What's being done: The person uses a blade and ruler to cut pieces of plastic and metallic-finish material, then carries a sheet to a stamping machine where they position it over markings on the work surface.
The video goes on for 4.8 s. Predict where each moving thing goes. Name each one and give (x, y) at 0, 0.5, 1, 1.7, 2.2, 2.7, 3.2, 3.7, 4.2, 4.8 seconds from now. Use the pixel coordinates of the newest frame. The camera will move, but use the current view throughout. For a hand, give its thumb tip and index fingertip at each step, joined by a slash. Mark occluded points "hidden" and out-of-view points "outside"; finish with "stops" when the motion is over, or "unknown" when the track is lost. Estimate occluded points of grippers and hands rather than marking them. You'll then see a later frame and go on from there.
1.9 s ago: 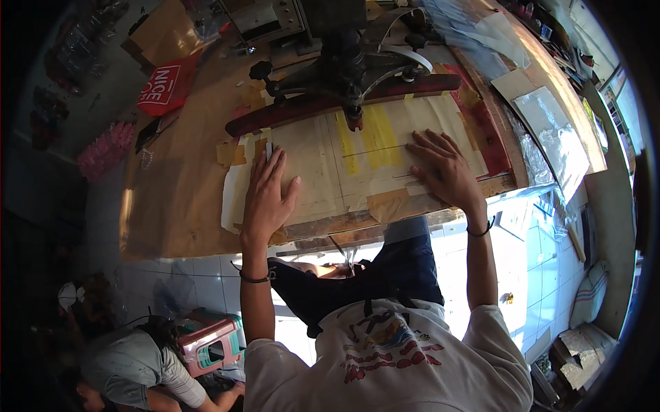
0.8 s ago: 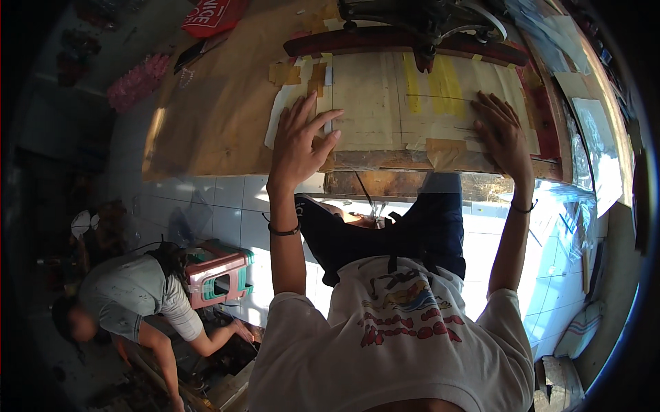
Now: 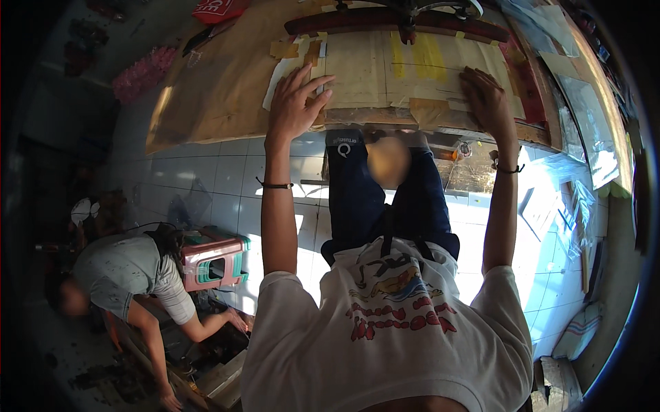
clear plastic sheet: (397, 88) (394, 86) (396, 86) (399, 86) (396, 87) (398, 86) (399, 86) (392, 88) (403, 95) (413, 86)
left hand: (330, 93)/(330, 76) (324, 99)/(327, 86) (326, 99)/(329, 87) (322, 101)/(326, 89) (321, 100)/(326, 88) (323, 99)/(327, 87) (350, 78)/(348, 57) (353, 76)/(349, 54) (364, 94)/(356, 57) (380, 79)/(366, 64)

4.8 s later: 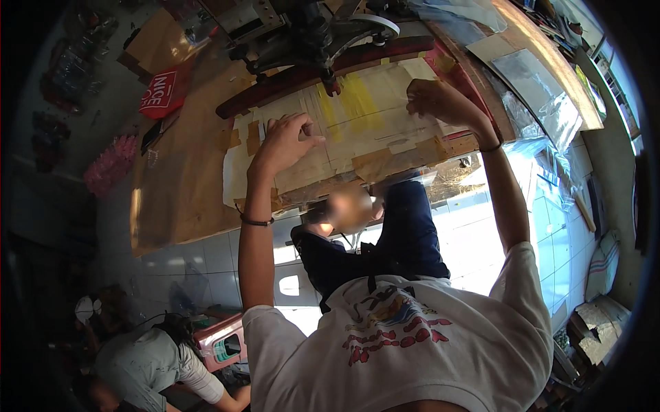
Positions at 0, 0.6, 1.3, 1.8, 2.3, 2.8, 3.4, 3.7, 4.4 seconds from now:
clear plastic sheet: (356, 139) (388, 118) (445, 111) (451, 112) (490, 150) (474, 99) (356, 138) (374, 149) (363, 161)
left hand: (323, 143)/(306, 131) (399, 94)/(382, 61) (428, 129)/(413, 70) (433, 130)/(411, 83) (378, 161)/(360, 115) (389, 83)/(387, 65) (302, 119)/(289, 100) (372, 128)/(374, 105) (351, 169)/(332, 138)
right hand: (413, 108)/(412, 101) (412, 48)/(406, 47) (466, 13)/(457, 11) (496, 43)/(489, 38) (574, 72)/(566, 61) (559, 35)/(551, 31) (414, 94)/(407, 88) (415, 112)/(406, 106) (389, 147)/(386, 118)

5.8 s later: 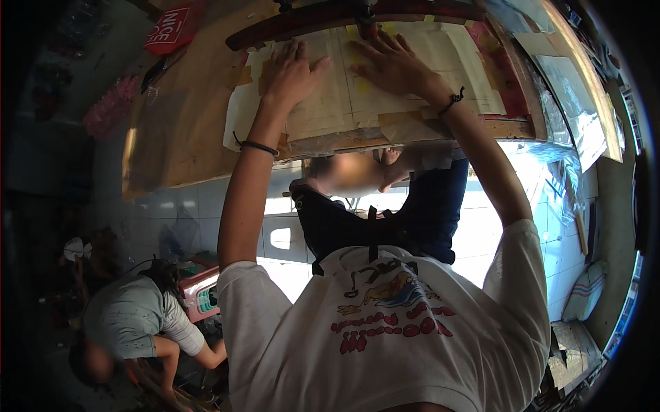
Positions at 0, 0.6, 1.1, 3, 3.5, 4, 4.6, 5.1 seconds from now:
clear plastic sheet: (356, 108) (365, 103) (368, 101) (368, 109) (365, 108) (364, 109) (363, 110) (368, 106)
right hand: (357, 69)/(356, 39) (353, 60)/(356, 35) (379, 56)/(379, 34) (441, 88)/(437, 72) (441, 87)/(437, 72) (439, 89)/(435, 72) (440, 91)/(437, 75) (454, 118)/(452, 100)

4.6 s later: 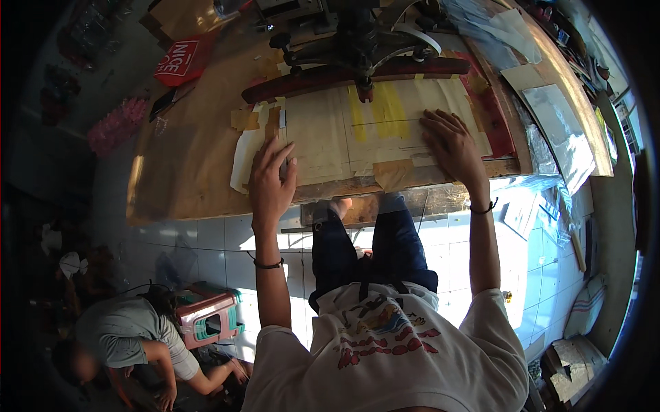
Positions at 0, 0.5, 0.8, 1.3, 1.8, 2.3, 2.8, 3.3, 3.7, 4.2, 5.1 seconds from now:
clear plastic sheet: (359, 154) (363, 150) (362, 151) (368, 149) (372, 148) (368, 148) (368, 149) (367, 149) (368, 151) (373, 149) (363, 153)
left hand: (293, 158)/(290, 143) (301, 197)/(291, 179) (301, 201)/(290, 184) (269, 203)/(280, 185) (271, 189)/(278, 171) (273, 188)/(279, 169) (274, 187)/(278, 170) (272, 188)/(277, 170) (268, 194)/(279, 175) (289, 175)/(285, 158) (313, 132)/(302, 106)
right hand: (430, 133)/(427, 118) (442, 159)/(441, 141) (441, 165)/(441, 148) (484, 170)/(474, 162) (475, 164)/(468, 155) (474, 163)/(467, 157) (470, 167)/(468, 157) (475, 163)/(468, 162) (478, 164)/(469, 169) (486, 143)/(479, 144) (396, 113)/(390, 91)

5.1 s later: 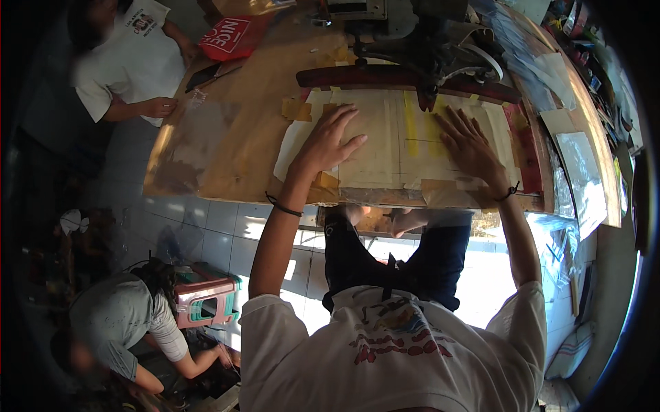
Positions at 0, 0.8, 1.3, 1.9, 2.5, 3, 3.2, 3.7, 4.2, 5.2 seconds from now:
clear plastic sheet: (407, 170) (408, 164) (422, 157) (461, 149) (465, 133) (439, 166) (445, 196) (457, 205) (443, 199) (412, 183)
left hand: (364, 140)/(356, 112) (379, 165)/(371, 136) (418, 150)/(416, 136) (373, 115)/(373, 97) (379, 95)/(347, 2) (363, 128)/(361, 99) (423, 179)/(426, 155) (448, 190)/(443, 187) (411, 193)/(407, 189) (320, 134)/(314, 118)
right hand: (444, 137)/(441, 115) (459, 160)/(459, 135) (461, 155)/(459, 121) (536, 106)/(528, 87) (554, 99)/(548, 81) (518, 136)/(513, 132) (485, 169)/(477, 171) (494, 167)/(485, 164) (479, 178)/(476, 175) (489, 170)/(489, 172)

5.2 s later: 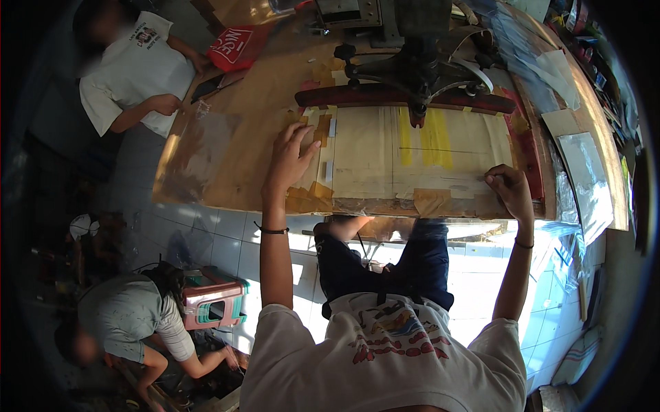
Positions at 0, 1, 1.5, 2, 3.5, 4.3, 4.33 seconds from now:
clear plastic sheet: (407, 191) (408, 193) (408, 192) (408, 189) (411, 196) (449, 202) (448, 203)
right hand: (486, 177)/(487, 178) (488, 179)/(488, 179) (487, 178)/(488, 179) (487, 180)/(488, 178) (489, 177)/(488, 176) (499, 174)/(497, 171) (501, 173)/(498, 170)

